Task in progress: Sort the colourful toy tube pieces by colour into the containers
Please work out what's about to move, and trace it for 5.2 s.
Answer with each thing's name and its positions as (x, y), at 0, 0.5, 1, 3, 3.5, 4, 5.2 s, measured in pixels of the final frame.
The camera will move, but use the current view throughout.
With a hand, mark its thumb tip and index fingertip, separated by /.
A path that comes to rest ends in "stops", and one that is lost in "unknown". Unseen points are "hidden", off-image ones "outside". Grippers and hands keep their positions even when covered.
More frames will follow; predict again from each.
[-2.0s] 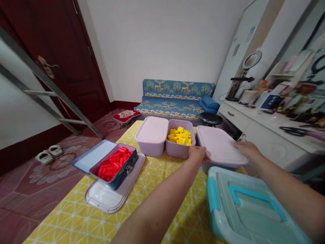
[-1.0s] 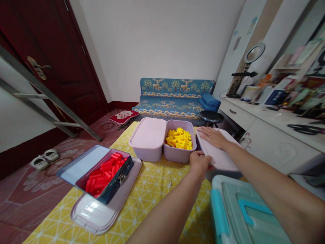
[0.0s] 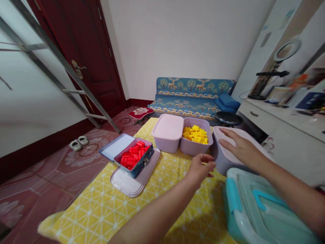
small pale pink lid: (136, 175) (136, 175) (136, 180) (182, 186) hidden hidden (176, 200)
blue patterned tin box: (135, 158) (135, 158) (133, 157) (136, 161) (137, 161) (137, 161) (141, 160)
left hand: (216, 163)/(212, 159) (123, 194)/(126, 189) (116, 174)/(116, 170) (127, 181)/(137, 183) (119, 163)/(115, 155) (128, 163)/(132, 154) (148, 155)/(146, 147)
right hand: (218, 141)/(217, 130) (145, 199)/(140, 189) (135, 157)/(138, 163) (189, 186)/(194, 178) unknown

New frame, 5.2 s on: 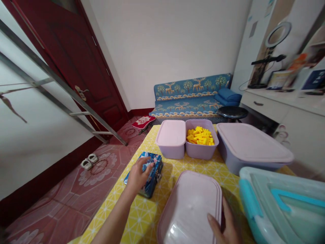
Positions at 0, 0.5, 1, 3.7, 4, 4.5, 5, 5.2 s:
small pale pink lid: (192, 210) (179, 196) (179, 196) (217, 178) (210, 126) (201, 129) stops
small lilac box with pink lid: (172, 138) (172, 138) (166, 138) stops
left hand: (155, 166)/(152, 158) (161, 134)/(159, 136) (154, 133)/(153, 134) (191, 178)/(190, 166) (190, 126)/(191, 125) (187, 136)/(188, 135) (187, 139)/(189, 139) (187, 139)/(188, 140)
right hand: (209, 210)/(218, 194) (181, 159)/(187, 148) (171, 155)/(177, 144) (263, 209)/(265, 177) (229, 133)/(231, 123) (216, 135)/(214, 134) (216, 139)/(216, 140) (218, 138)/(216, 139)

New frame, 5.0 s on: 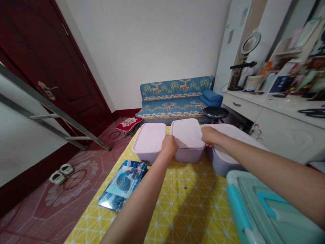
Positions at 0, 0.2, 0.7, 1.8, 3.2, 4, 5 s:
left hand: (174, 143)/(176, 143) (174, 143)/(175, 144) (179, 144)/(176, 144) (199, 160)/(200, 140) (196, 148)/(199, 141) (196, 155)/(199, 140) (212, 164)/(235, 154)
right hand: (203, 141)/(203, 142) (205, 141)/(203, 141) (205, 142)/(200, 137) (193, 132)/(191, 124) (168, 124)/(169, 123) (191, 125)/(193, 119) (246, 124)/(245, 114)

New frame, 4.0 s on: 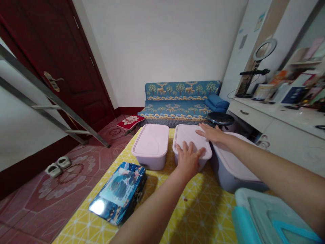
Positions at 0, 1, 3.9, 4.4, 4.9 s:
translucent lid with turquoise handle: (277, 222) (277, 222) outside outside outside
turquoise storage box: (242, 229) (242, 229) outside outside outside
left hand: (200, 165)/(204, 148) (219, 178)/(246, 170) outside outside outside
right hand: (196, 131)/(198, 124) (261, 137)/(259, 125) unknown

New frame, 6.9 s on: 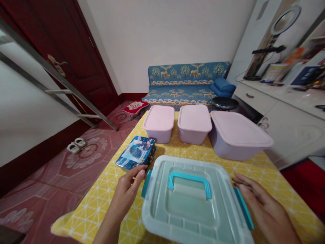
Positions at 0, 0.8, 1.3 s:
translucent lid with turquoise handle: (190, 197) (190, 199) (191, 190)
left hand: (146, 172)/(148, 167) (156, 180)/(153, 168) (160, 166)/(159, 157)
right hand: (238, 187)/(233, 175) (223, 180)/(223, 168) (217, 169)/(215, 159)

